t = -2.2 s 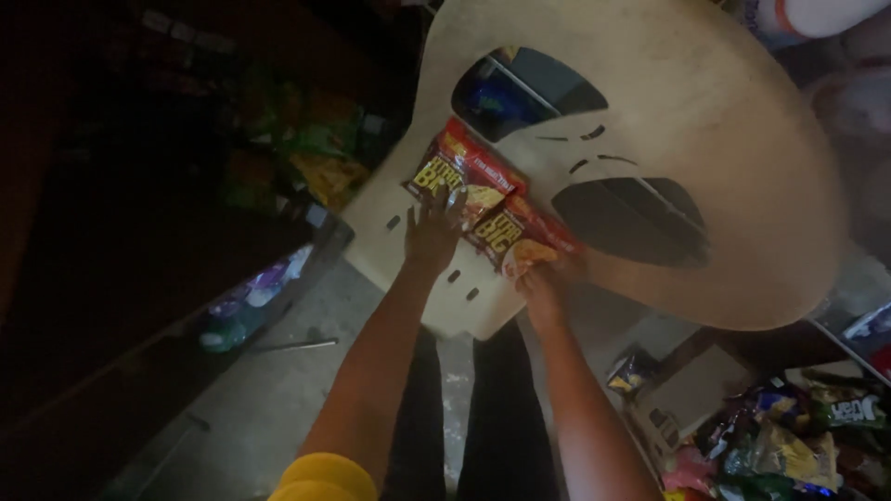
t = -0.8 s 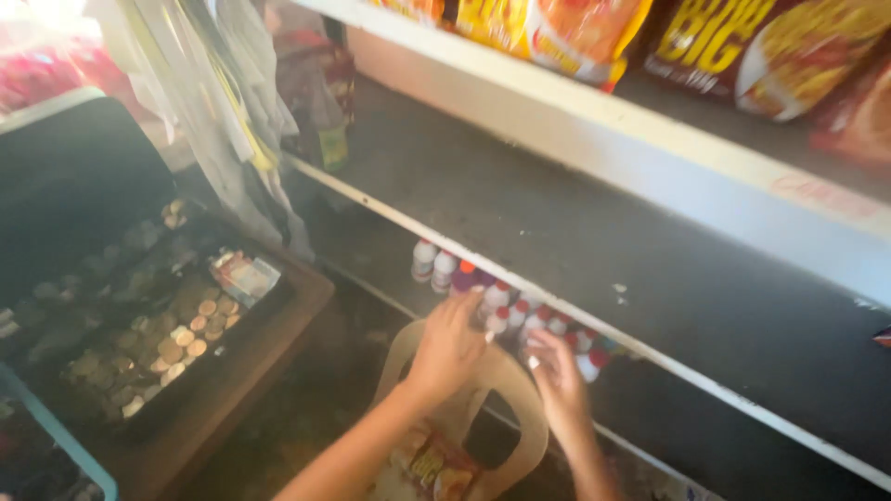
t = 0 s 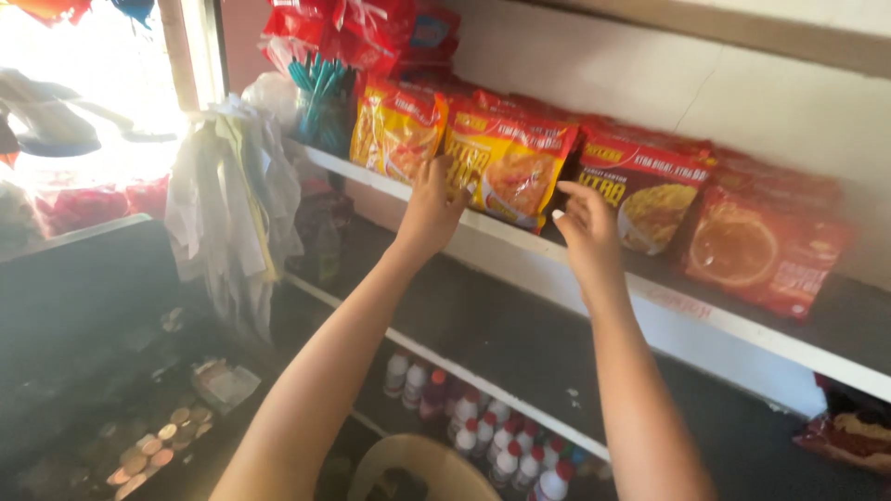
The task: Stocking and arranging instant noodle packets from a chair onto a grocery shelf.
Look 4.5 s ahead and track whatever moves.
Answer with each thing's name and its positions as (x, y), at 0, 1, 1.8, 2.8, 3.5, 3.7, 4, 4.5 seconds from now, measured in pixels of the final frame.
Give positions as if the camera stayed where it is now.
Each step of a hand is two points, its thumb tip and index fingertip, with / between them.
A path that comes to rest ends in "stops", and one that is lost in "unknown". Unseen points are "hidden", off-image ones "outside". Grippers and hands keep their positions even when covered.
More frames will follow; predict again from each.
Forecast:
yellow Xtra Big noodle packet: (504, 160) (514, 260) (423, 445) (411, 486) outside stops
left hand: (464, 193)/(447, 157) (450, 254)/(441, 240) (371, 429)/(372, 435) (387, 483)/(388, 465) (394, 494)/(388, 463) (396, 468)/(389, 436) (408, 438)/(401, 398) (454, 376)/(448, 327)
right hand: (558, 217)/(563, 187) (569, 312)/(571, 286) (472, 472)/(469, 462) outside outside/(468, 494) outside/(481, 484) (504, 468)/(504, 443) (585, 413)/(584, 381)

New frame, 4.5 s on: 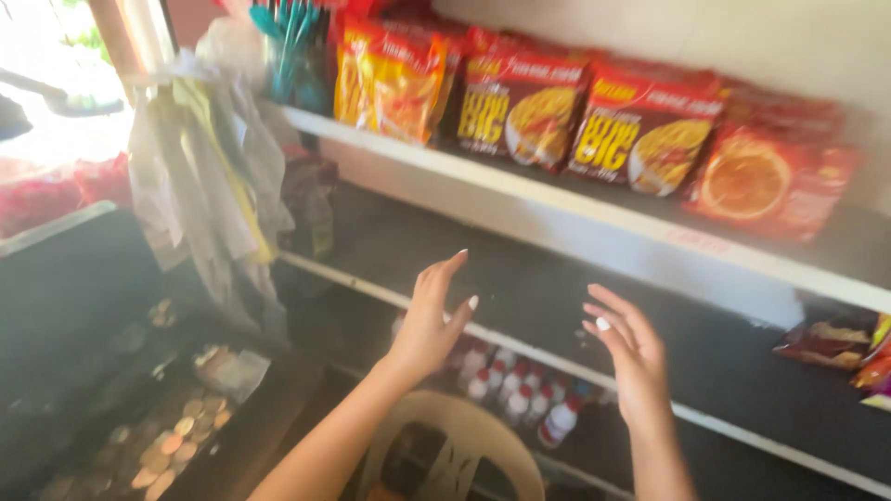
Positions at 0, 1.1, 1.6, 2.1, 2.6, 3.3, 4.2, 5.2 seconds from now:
dark brown Xtra Big noodle packet: (643, 131) (655, 117) (614, 232) (525, 385) (496, 474) (461, 469) outside outside
left hand: (471, 304)/(459, 254) (607, 163)/(577, 103) (540, 258)/(527, 209) (476, 381)/(469, 351) (464, 467)/(456, 449) (446, 470)/(440, 448) (457, 453)/(446, 420) (497, 220)/(489, 168)
right hand: (603, 322)/(598, 294) (664, 179)/(713, 131) (653, 301)/(678, 246) (556, 412)/(563, 392) (518, 480)/(516, 473) (468, 488)/(470, 470) (506, 460)/(507, 431) (566, 228)/(582, 188)

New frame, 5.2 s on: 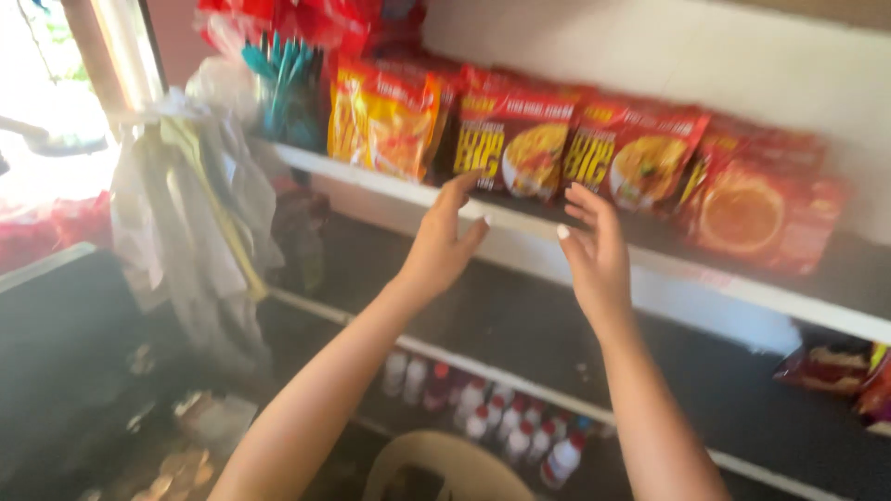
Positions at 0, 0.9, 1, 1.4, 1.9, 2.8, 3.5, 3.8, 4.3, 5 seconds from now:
dark brown Xtra Big noodle packet: (515, 136) (546, 174) (538, 192) (524, 323) (460, 467) outside outside stops
left hand: (489, 223)/(480, 170) (489, 189)/(473, 143) (465, 207)/(469, 158) (456, 322)/(441, 289) (410, 441)/(410, 439) outside/(399, 496) outside outside/(420, 467) (433, 437)/(415, 385) (341, 212)/(304, 166)
right hand: (561, 232)/(576, 189) (589, 196)/(591, 171) (598, 213)/(598, 181) (573, 347)/(570, 305) (496, 481)/(505, 482) outside outside outside/(476, 481) (465, 435)/(469, 400) (407, 250)/(410, 211)

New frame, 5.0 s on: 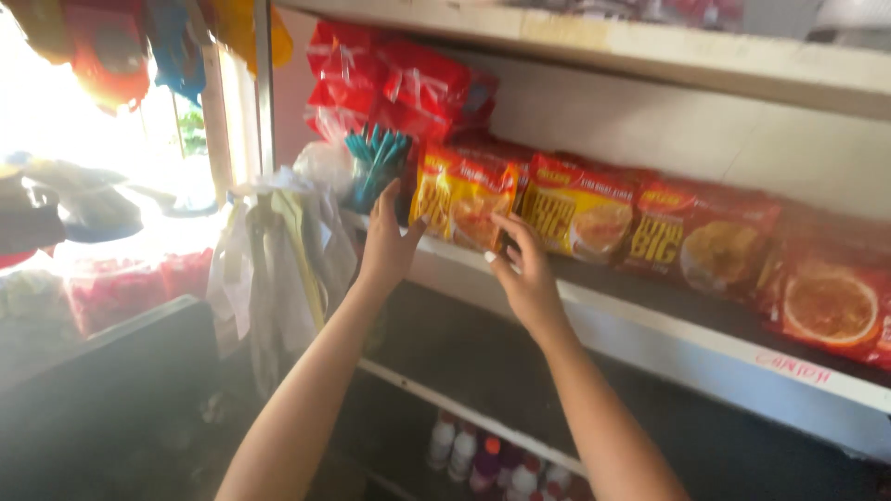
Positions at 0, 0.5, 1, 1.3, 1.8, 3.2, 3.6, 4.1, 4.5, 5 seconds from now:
yellow Xtra Big noodle packet: (465, 199) (468, 204) (542, 287) (559, 378) outside outside outside stops
left hand: (424, 223)/(395, 180) (430, 213)/(409, 189) (465, 278)/(470, 271) (472, 356)/(482, 360) (497, 468)/(492, 484) outside outside outside/(449, 469) (471, 445)/(452, 398) (448, 319)/(435, 281)
right hand: (490, 256)/(495, 219) (496, 234)/(499, 210) (603, 307)/(613, 282) (619, 398)/(632, 365) outside outside outside outside (560, 455)/(558, 424) (538, 336)/(541, 301)

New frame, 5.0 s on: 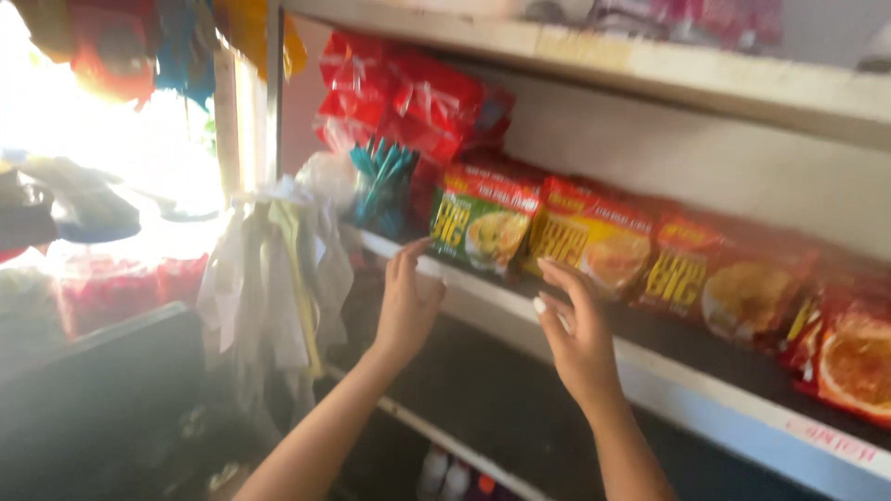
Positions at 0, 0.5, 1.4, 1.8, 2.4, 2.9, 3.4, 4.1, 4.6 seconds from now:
green Xtra Big noodle packet: (483, 220) (488, 225) (552, 350) (537, 480) outside outside outside outside outside
left hand: (441, 285)/(428, 241) (450, 237)/(422, 200) (460, 318)/(462, 311) (462, 452)/(464, 447) outside outside outside outside outside/(470, 492)
right hand: (538, 302)/(543, 263) (506, 262)/(506, 240) (607, 388)/(609, 367) outside outside outside outside outside outside

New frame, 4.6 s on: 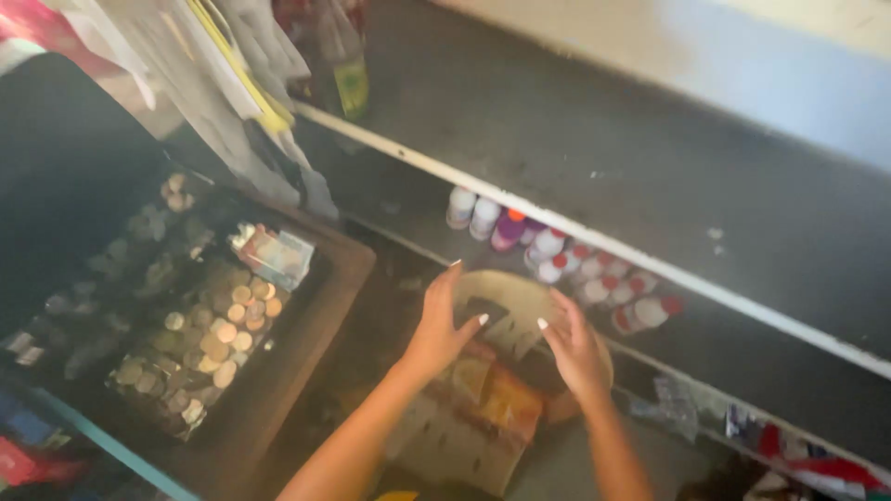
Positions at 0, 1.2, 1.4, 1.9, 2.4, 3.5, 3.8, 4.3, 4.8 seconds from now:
red Xtra Big noodle packet: hidden outside outside outside outside (549, 349) (533, 371) (518, 375) (511, 370)
left hand: (482, 320)/(456, 264) outside outside outside (711, 271)/(669, 211) (507, 341)/(499, 333) (489, 365)/(499, 352) (495, 386)/(494, 363) (486, 390)/(486, 364)
right hand: (543, 326)/(558, 292) (889, 10)/outside (863, 4)/outside outside outside (591, 362)/(590, 358) (550, 392)/(562, 383) (518, 405)/(526, 398) (512, 387)/(524, 367)

